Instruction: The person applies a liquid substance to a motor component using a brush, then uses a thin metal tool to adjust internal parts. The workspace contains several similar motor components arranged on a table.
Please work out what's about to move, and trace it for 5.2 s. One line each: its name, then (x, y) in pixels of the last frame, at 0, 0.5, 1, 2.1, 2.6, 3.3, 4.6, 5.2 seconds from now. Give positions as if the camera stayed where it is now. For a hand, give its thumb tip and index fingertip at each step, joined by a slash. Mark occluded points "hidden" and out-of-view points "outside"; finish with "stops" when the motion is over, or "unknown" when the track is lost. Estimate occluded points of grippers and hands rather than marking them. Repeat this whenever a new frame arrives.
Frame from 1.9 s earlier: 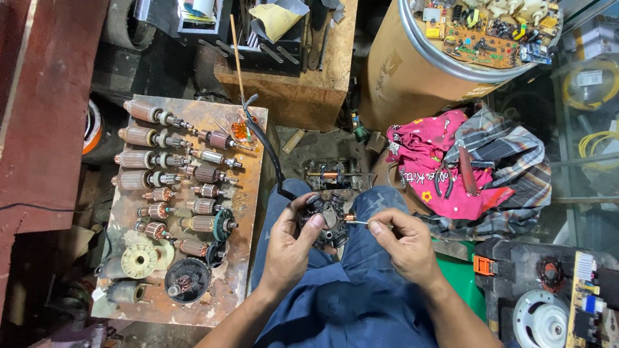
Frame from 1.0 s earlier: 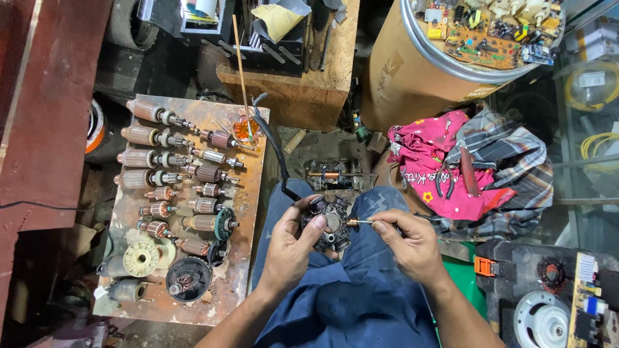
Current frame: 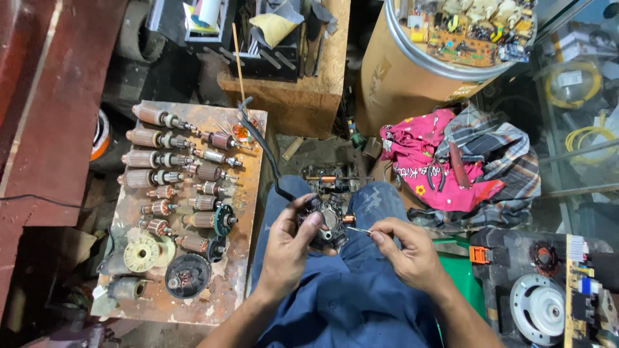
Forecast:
black motor stator with copper coil and cable: (326, 219) (327, 226) stops

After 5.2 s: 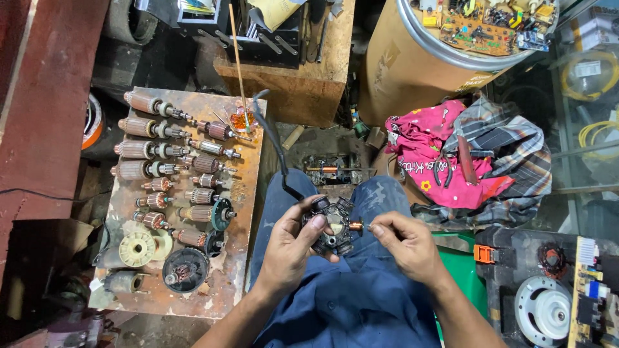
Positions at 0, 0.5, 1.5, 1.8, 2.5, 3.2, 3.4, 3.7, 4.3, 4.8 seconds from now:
thin greenish wire-winding tool: (370, 226) (373, 225) (372, 230) (372, 225) (369, 239) (366, 241) (375, 222) (374, 238) (377, 233) (374, 245)
right hand: (377, 230)/(372, 231) (386, 229)/(382, 229) (381, 238)/(376, 236) (388, 232)/(384, 232) (385, 249)/(383, 247) (380, 249)/(375, 249) (389, 228)/(386, 228) (392, 245)/(387, 245) (385, 238)/(380, 239) (391, 251)/(387, 253)

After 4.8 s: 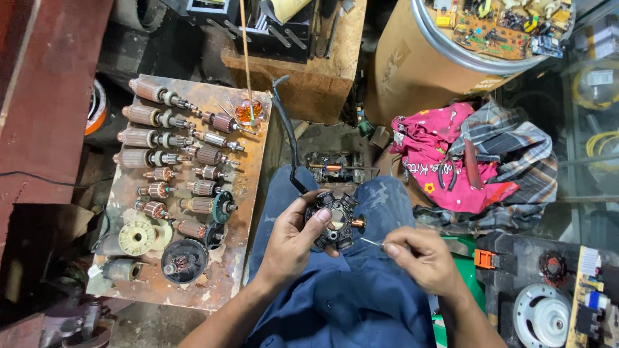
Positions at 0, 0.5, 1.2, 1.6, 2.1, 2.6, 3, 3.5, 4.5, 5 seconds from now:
thin greenish wire-winding tool: (374, 244) (379, 228) (373, 241) (372, 237) (373, 243) (377, 230) (381, 235) (377, 215) (371, 240) (375, 230)
right hand: (392, 251)/(387, 252) (400, 234)/(393, 234) (388, 246)/(385, 249) (385, 242)/(382, 243) (390, 248)/(387, 252) (396, 236)/(392, 238) (399, 242)/(395, 241) (394, 221)/(390, 223) (385, 244)/(384, 247) (392, 235)/(387, 235)

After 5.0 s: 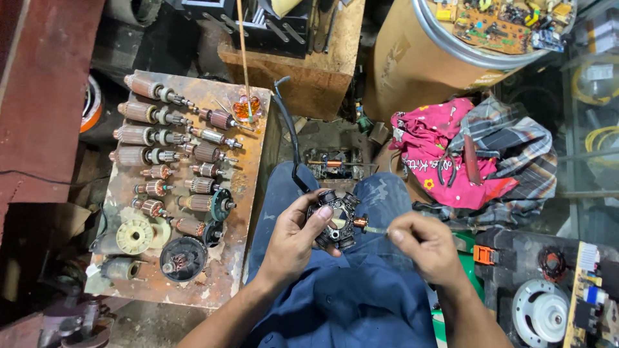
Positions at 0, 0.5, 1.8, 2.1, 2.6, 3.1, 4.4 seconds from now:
thin greenish wire-winding tool: (379, 231) (380, 220) (375, 241) (379, 226) (376, 243) (378, 221) (379, 219)
right hand: (396, 236)/(391, 236) (395, 225)/(392, 227) (389, 245)/(386, 249) (387, 232)/(385, 234) (391, 248)/(390, 253) (396, 226)/(392, 227) (392, 225)/(387, 228)

